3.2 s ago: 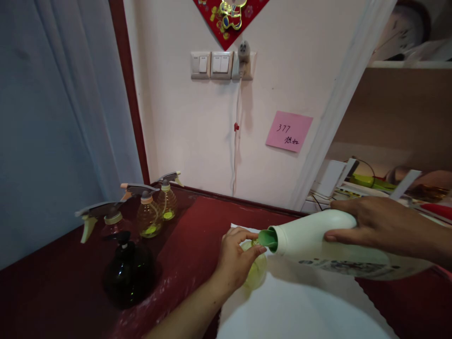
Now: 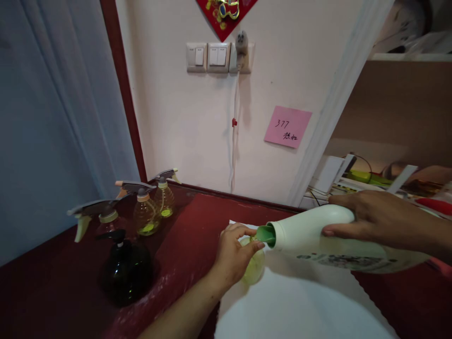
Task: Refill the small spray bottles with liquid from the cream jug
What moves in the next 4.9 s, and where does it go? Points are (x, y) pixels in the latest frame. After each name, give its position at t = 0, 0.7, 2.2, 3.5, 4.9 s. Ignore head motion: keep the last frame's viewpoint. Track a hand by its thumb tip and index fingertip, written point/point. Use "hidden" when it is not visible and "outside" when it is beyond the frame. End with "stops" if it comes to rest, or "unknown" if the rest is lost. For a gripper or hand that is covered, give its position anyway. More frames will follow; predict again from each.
cream detergent jug with green spout: (338, 241) (338, 241) (349, 243) (316, 228) (315, 229)
small yellow translucent spray bottle: (253, 266) (253, 266) (255, 261) (256, 257) (260, 254)
left hand: (260, 244)/(259, 237) (261, 243)/(259, 236) (260, 239)/(259, 234) (260, 236)/(255, 230) (265, 233)/(253, 224)
right hand: (319, 227)/(338, 225) (320, 227)/(339, 225) (332, 222)/(347, 226) (338, 218)/(330, 220) outside

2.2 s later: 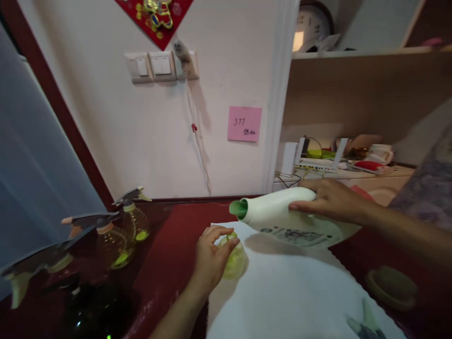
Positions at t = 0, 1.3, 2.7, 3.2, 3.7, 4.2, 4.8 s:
cream detergent jug with green spout: (297, 219) (279, 212) stops
small yellow translucent spray bottle: (234, 260) (235, 255) (238, 251) (236, 254) (233, 261) stops
grey and pale green trigger spray head: (367, 323) (367, 323) outside (383, 302) (376, 216) (273, 197) (231, 217)
left hand: (235, 237)/(235, 232) (235, 233)/(231, 229) (238, 230)/(229, 224) (235, 234)/(230, 228) (235, 240)/(234, 233) (237, 242)/(235, 236) (238, 241)/(235, 238)
right hand: (288, 204)/(301, 204) (298, 197)/(294, 201) outside unknown

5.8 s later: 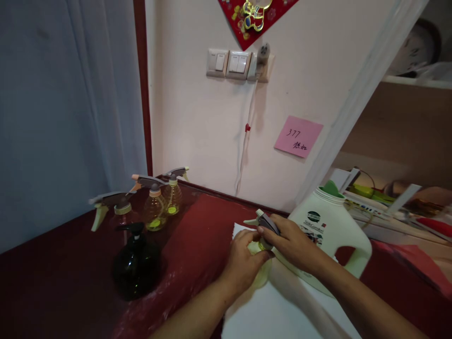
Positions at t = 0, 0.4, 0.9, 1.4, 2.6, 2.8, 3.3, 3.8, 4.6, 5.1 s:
left hand: (270, 253)/(268, 242) (270, 253)/(266, 239) (272, 252)/(265, 236) (269, 246)/(259, 234) (265, 244)/(258, 233) (265, 243)/(258, 233) (265, 243)/(260, 236) (263, 242)/(256, 232) (262, 245)/(250, 232) (260, 246)/(250, 231)
right hand: (258, 226)/(262, 237) (257, 225)/(259, 236) (255, 227)/(257, 237) (254, 229)/(253, 236) (264, 240)/(266, 240) (263, 240)/(266, 238) (264, 241)/(266, 238) (268, 239)/(264, 235) (260, 240)/(262, 232) (262, 238)/(260, 231)

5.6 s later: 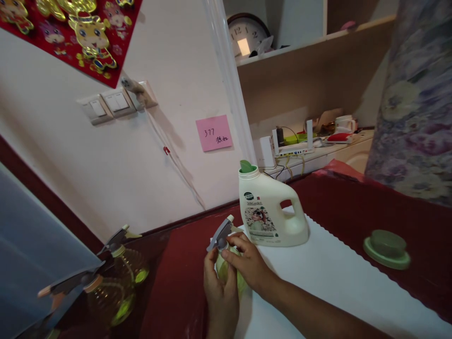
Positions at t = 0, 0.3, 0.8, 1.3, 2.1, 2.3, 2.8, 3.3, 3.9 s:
left hand: (227, 258)/(217, 247) (228, 257)/(218, 247) (228, 257)/(217, 248) (210, 260)/(210, 247) (166, 240)/(189, 265) (173, 224)/(191, 256) (166, 231)/(186, 237) (237, 284)/(227, 246) (236, 279)/(224, 250)
right hand: (223, 252)/(218, 245) (223, 253)/(219, 245) (223, 253)/(219, 246) (230, 247)/(229, 243) (250, 192)/(251, 226) (246, 192)/(248, 226) (230, 244)/(243, 260) (221, 254)/(216, 245) (219, 257)/(218, 250)

